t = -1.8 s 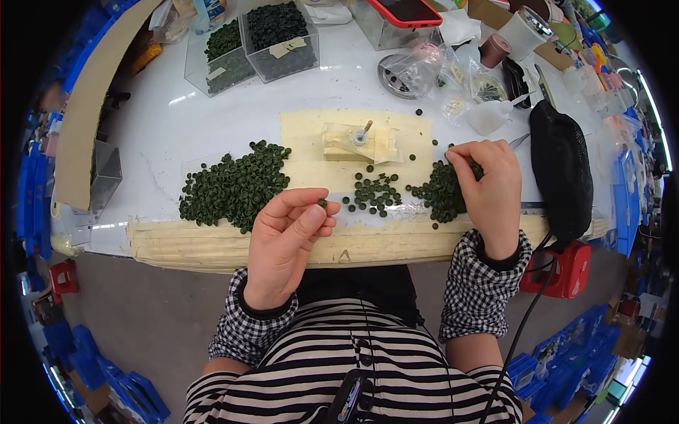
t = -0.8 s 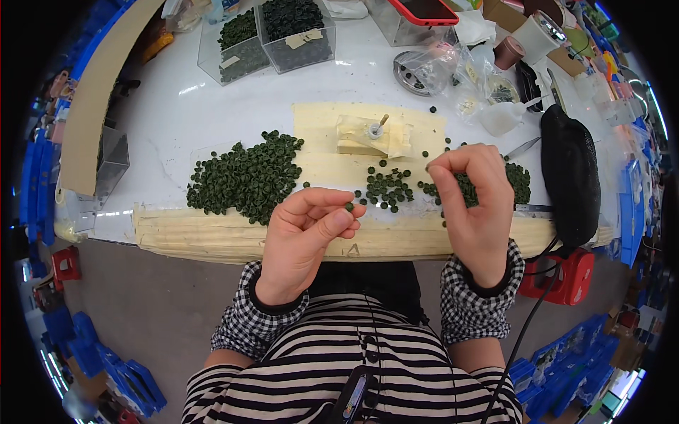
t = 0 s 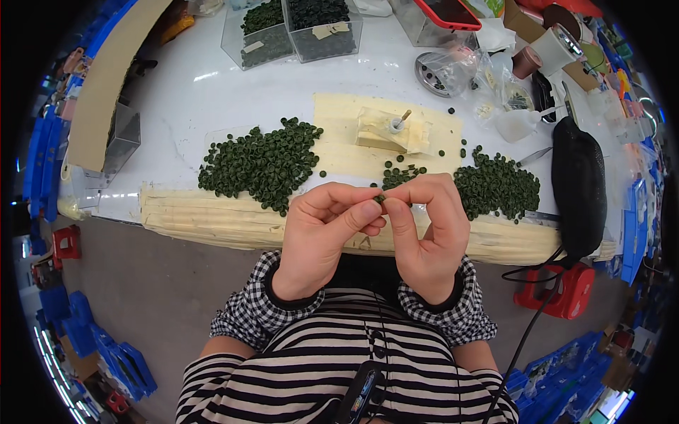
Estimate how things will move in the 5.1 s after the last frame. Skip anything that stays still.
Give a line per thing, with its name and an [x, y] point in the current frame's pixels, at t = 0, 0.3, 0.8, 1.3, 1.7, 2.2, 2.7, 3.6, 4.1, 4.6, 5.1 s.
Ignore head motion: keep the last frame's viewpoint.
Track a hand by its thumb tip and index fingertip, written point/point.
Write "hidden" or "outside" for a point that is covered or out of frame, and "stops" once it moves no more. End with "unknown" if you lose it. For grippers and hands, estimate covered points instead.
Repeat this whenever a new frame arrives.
right hand: [385, 202]/[393, 197] [383, 214]/[386, 201] [385, 222]/[382, 204] [382, 226]/[378, 200] [381, 228]/[378, 201] [383, 228]/[380, 199] [384, 229]/[381, 201] [381, 227]/[377, 199] [384, 224]/[381, 196] [384, 222]/[380, 194] [381, 224]/[376, 200]

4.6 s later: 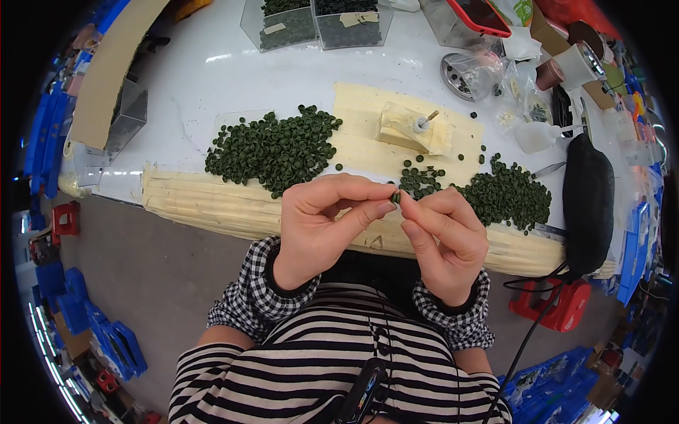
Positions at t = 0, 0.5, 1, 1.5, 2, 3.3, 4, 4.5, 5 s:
wooden glue applicator stick: [431, 118] [431, 118] [431, 118] [431, 118] [431, 118] hidden [442, 164] [409, 167] [442, 132]
small dark green disc: [395, 197] [393, 200] [395, 197] [381, 184] [386, 187] hidden hidden hidden hidden
small dark green disc: [398, 197] [396, 200] [397, 197] [382, 184] [387, 187] hidden hidden hidden hidden
small dark green disc: [338, 166] [338, 166] [338, 166] hidden hidden [372, 176] [375, 178] stops
left hand: [382, 212]/[388, 190] [381, 210]/[389, 193] [384, 209]/[390, 190] [371, 195]/[375, 179] [338, 174]/[345, 161] [353, 172]/[375, 158] [356, 170]/[384, 169] [361, 174]/[391, 167] [361, 176]/[385, 170]
right hand: [400, 223]/[401, 194] [396, 224]/[396, 200] [400, 221]/[400, 196] [427, 207]/[429, 190] [421, 203]/[424, 188] [433, 116]/[437, 112] [453, 159]/[455, 148] [422, 156]/[417, 152] [467, 125]/[464, 125]

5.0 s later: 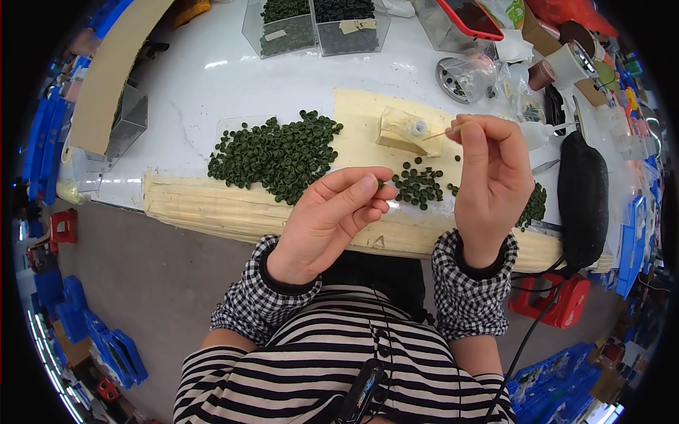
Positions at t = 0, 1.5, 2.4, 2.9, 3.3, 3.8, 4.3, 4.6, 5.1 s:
wooden glue applicator stick: [440, 134] [429, 120] stops
small dark green disc: [380, 183] [388, 202] [394, 206] stops
small dark green disc: hidden [425, 204] [400, 205] stops
left hand: [363, 178]/[385, 171] [377, 206]/[392, 191] [385, 216]/[392, 193] [387, 214]/[394, 194] stops
right hand: [464, 126]/[461, 126] [433, 204]/[443, 202] [404, 214]/[410, 204] [405, 216]/[407, 202] [401, 227]/[403, 205] [402, 230]/[405, 206] [398, 233]/[400, 208] [402, 232]/[404, 203] [396, 234]/[399, 204]

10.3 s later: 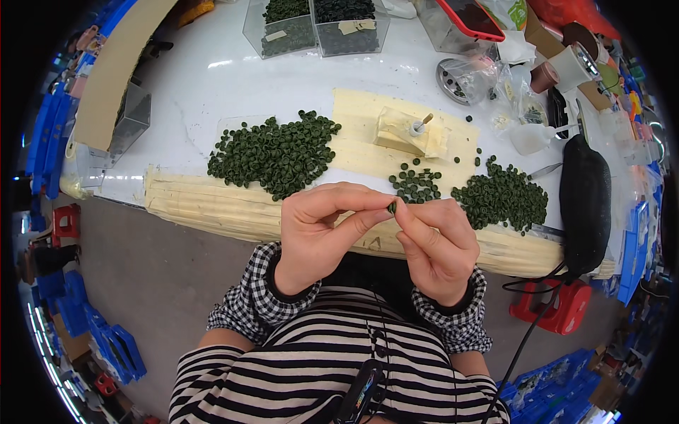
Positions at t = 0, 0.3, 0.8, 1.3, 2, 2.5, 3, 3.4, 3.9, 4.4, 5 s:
wooden glue applicator stick: [425, 121] [425, 121] [425, 121] [425, 121] [425, 121] [432, 135] [441, 155] [397, 177] [436, 139] [425, 119] [425, 119]
small dark green disc: [390, 208] [390, 210] [394, 188] hidden hidden hidden hidden hidden hidden hidden hidden
small dark green disc: [394, 208] [394, 210] [395, 188] hidden hidden hidden hidden hidden hidden hidden hidden
small dark green disc: hidden hidden hidden hidden [347, 160] [364, 171] [368, 182] [374, 188] [372, 189] [361, 188] [354, 184]
left hand: [378, 217]/[386, 199] [379, 218]/[387, 200] [373, 194]/[385, 181] [337, 173]/[340, 164] [341, 170]/[344, 157] [353, 174]/[357, 163] [348, 177]/[376, 167] [354, 181]/[382, 176] [353, 183]/[379, 179] [346, 184]/[364, 172] [341, 188]/[355, 168]
right hand: [393, 232]/[394, 203] [393, 232]/[393, 204] [429, 209]/[434, 182] [445, 206]/[444, 183] [446, 131]/[449, 122] [427, 121]/[431, 115] [455, 148]/[462, 137] [409, 165]/[408, 161] [448, 132]/[449, 130] [479, 136]/[491, 119] [479, 177]/[486, 179]

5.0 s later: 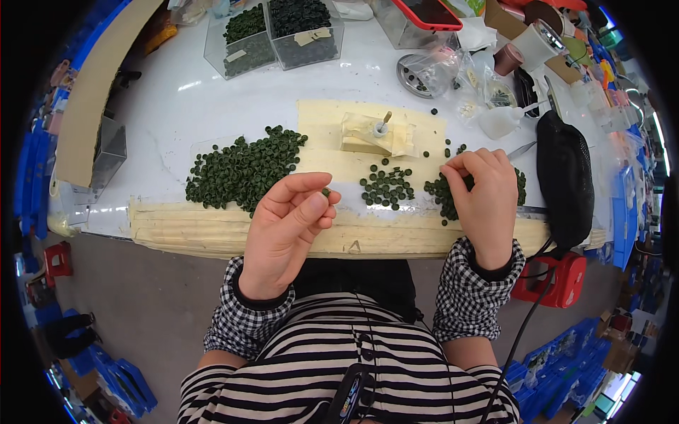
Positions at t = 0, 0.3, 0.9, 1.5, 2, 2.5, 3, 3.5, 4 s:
small dark green disc: [326, 192] [338, 197] [368, 211] [366, 220] [365, 214] [366, 206] [368, 203] [369, 206] [366, 210]
small dark green disc: hidden [440, 159] [413, 191] [393, 191] [372, 212] [368, 206] [371, 203] [372, 206] [369, 210]
left hand: [313, 198]/[324, 176] [323, 200]/[335, 180] [354, 215]/[365, 204] [359, 228]/[366, 207] [350, 217]/[362, 203] [353, 212]/[363, 196] [360, 214]/[365, 191] [359, 216]/[364, 198] [356, 220]/[362, 203]
right hand: [452, 168]/[459, 168] [445, 161]/[452, 162] [419, 191]/[413, 180] [397, 200]/[393, 188] [378, 219]/[382, 207] [371, 219]/[374, 206] [372, 224]/[374, 202] [371, 229]/[371, 206] [369, 234]/[367, 212]

